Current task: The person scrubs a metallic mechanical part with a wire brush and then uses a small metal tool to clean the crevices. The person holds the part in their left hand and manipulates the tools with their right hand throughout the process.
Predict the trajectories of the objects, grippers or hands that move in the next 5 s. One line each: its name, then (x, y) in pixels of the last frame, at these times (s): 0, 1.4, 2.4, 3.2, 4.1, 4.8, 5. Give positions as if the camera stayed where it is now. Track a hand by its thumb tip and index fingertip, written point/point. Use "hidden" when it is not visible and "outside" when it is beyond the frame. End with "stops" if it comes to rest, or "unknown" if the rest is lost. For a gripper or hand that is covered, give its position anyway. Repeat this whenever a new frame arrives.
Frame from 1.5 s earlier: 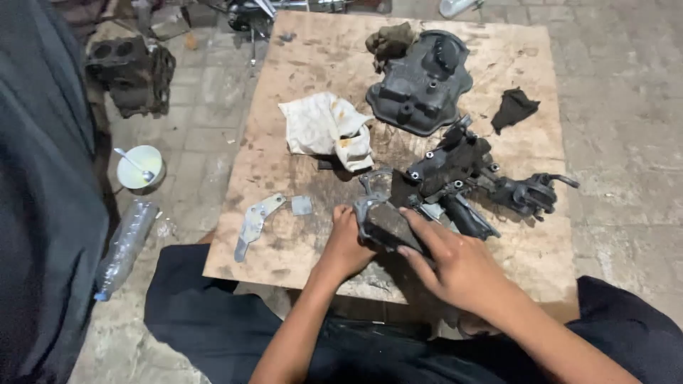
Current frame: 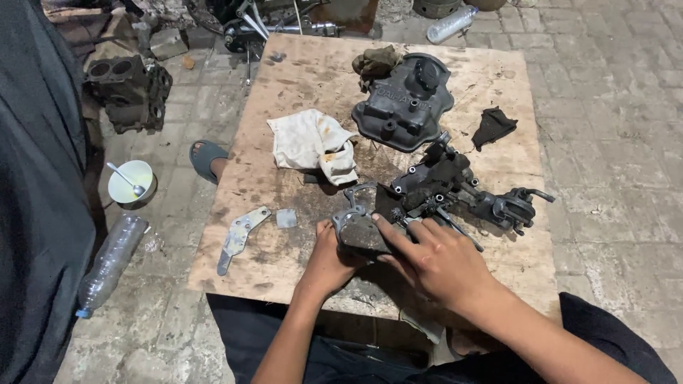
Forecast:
silver metal water pump: (357, 231) (372, 265) (377, 281) (376, 280) (372, 284) (370, 282) (374, 288)
wooden-handled wire brush: (376, 237) (413, 278) (419, 271) (417, 296) (416, 295) (394, 328) (423, 283)
left hand: (375, 262)/(361, 228) (396, 273)/(359, 236) (397, 286)/(377, 261) (393, 289)/(375, 267) (401, 291)/(371, 265) (386, 293)/(372, 263) (393, 298)/(377, 262)
right hand: (389, 254)/(379, 220) (413, 245)/(432, 253) (414, 234)/(421, 236) (400, 258)/(410, 257) (404, 259)/(409, 252) (388, 317)/(392, 305) (417, 256)/(415, 245)

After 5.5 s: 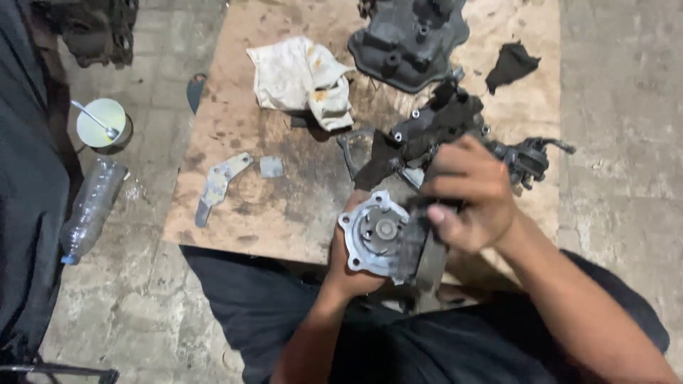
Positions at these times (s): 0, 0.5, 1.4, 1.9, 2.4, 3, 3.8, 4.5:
silver metal water pump: (382, 234) (386, 236) (384, 250) (368, 265) (383, 243) (363, 253) (381, 237) (375, 238)
wooden-handled wire brush: (431, 243) (439, 237) (442, 220) (435, 263) (403, 293) (441, 193) (411, 258) (429, 227)
left hand: (406, 250)/(389, 207) (407, 249)/(387, 211) (404, 273)/(389, 214) (390, 265)/(377, 229) (406, 260)/(382, 217) (352, 291)/(363, 214) (375, 215)/(379, 208) (401, 237)/(392, 206)
right hand: (429, 217)/(425, 204) (435, 203)/(435, 196) (443, 184)/(454, 194) (440, 227)/(445, 228) (408, 265)/(419, 267) (458, 158)/(472, 160) (413, 224)/(403, 220) (431, 182)/(454, 200)

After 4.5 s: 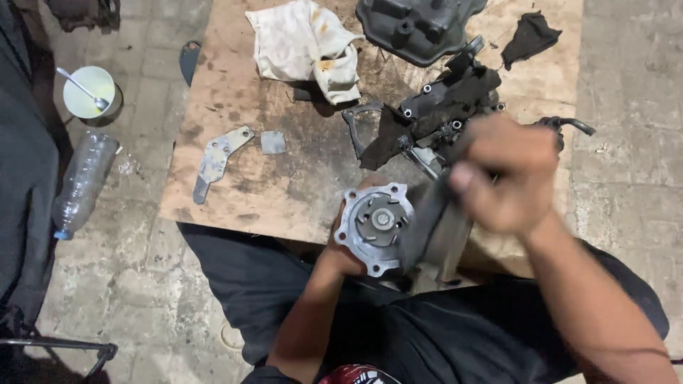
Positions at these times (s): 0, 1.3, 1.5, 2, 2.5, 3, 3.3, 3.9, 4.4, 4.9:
silver metal water pump: (380, 224) (390, 219) (387, 229) (387, 227) (387, 220) (381, 223) (383, 219) (383, 214) (375, 206) (360, 198)
wooden-handled wire brush: (444, 219) (427, 251) (444, 187) (440, 210) (423, 262) (414, 258) (411, 273) (429, 219) (429, 213) (408, 214)
left hand: (408, 225)/(400, 192) (417, 230)/(397, 202) (408, 242)/(391, 200) (409, 236)/(390, 204) (408, 223)/(391, 203) (409, 229)/(387, 206) (400, 236)/(391, 196) (402, 236)/(380, 186) (399, 223)/(364, 181) (392, 219)/(347, 178)
right hand: (451, 171)/(471, 190) (429, 205)/(446, 217) (459, 145)/(482, 158) (452, 167)/(469, 172) (421, 220)/(440, 223) (411, 221)/(433, 222) (416, 236)/(432, 234) (438, 184)/(455, 185) (449, 170)/(469, 182) (428, 174)/(444, 182)

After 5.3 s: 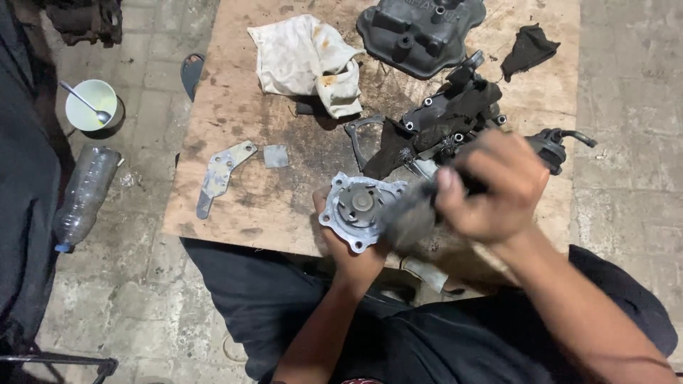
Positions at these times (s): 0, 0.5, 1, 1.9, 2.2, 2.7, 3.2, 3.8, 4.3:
left hand: (407, 206)/(348, 192) (405, 219)/(352, 194) (398, 217)/(353, 193) (404, 216)/(358, 193) (408, 217)/(361, 193) (401, 219)/(357, 191) (403, 215)/(359, 192) (408, 213)/(364, 191) (401, 214)/(361, 194)

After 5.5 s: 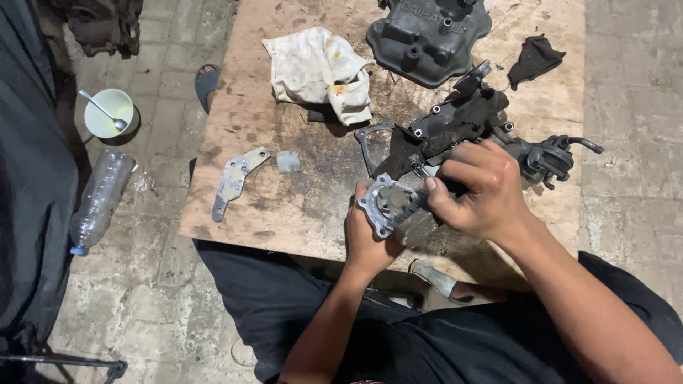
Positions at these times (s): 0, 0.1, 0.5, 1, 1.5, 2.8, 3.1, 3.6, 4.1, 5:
wooden-handled wire brush: (419, 220) (419, 225) (419, 224) (414, 231) (410, 232) (416, 229) (415, 228) (409, 227) stops
left hand: (405, 211)/(377, 189) (405, 211)/(376, 189) (407, 212)/(376, 190) (416, 217)/(383, 193) (417, 219)/(380, 194) (425, 228)/(386, 196) (419, 233)/(379, 191) outside/(347, 356) (362, 369)/(348, 356) (356, 371)/(356, 353)
right hand: (428, 178)/(451, 190) (426, 185)/(445, 195) (426, 181)/(449, 191) (420, 187)/(444, 198) (416, 188)/(441, 198) (424, 189)/(444, 209) (426, 189)/(448, 211) (423, 191)/(431, 198) stops

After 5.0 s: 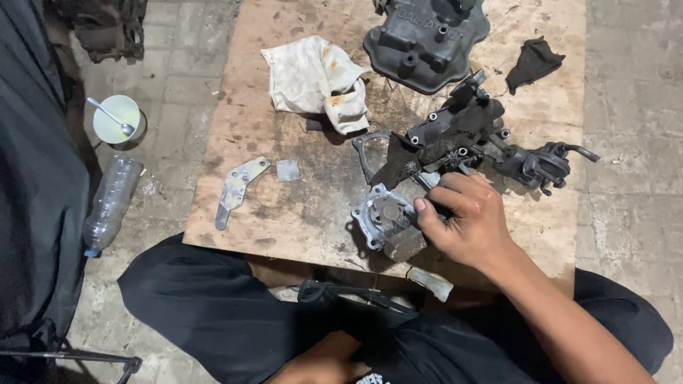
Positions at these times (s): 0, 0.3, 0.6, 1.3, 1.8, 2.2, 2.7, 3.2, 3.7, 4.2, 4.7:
wooden-handled wire brush: (409, 238) (409, 243) (408, 238) (402, 240) (401, 244) (421, 205) (420, 233) (384, 250) (377, 276) (379, 272) (401, 248)
left hand: (360, 372)/(360, 353) (363, 361)/(366, 358) (376, 334)/(380, 326) (400, 264)/(383, 176) (398, 245)/(386, 184) (394, 244)/(382, 189) (394, 246)/(387, 201) (402, 225)/(382, 191) (403, 236)/(383, 189) (405, 230)/(384, 193) (401, 234)/(378, 196)
right hand: (422, 204)/(432, 209) (422, 209)/(430, 215) (421, 206)/(430, 207) (411, 200)/(434, 221) (418, 203)/(432, 226) (439, 170)/(459, 196) (445, 192)/(456, 218) (398, 211)/(423, 227) (382, 236)/(417, 251) (382, 237)/(413, 245) (408, 210)/(432, 222)

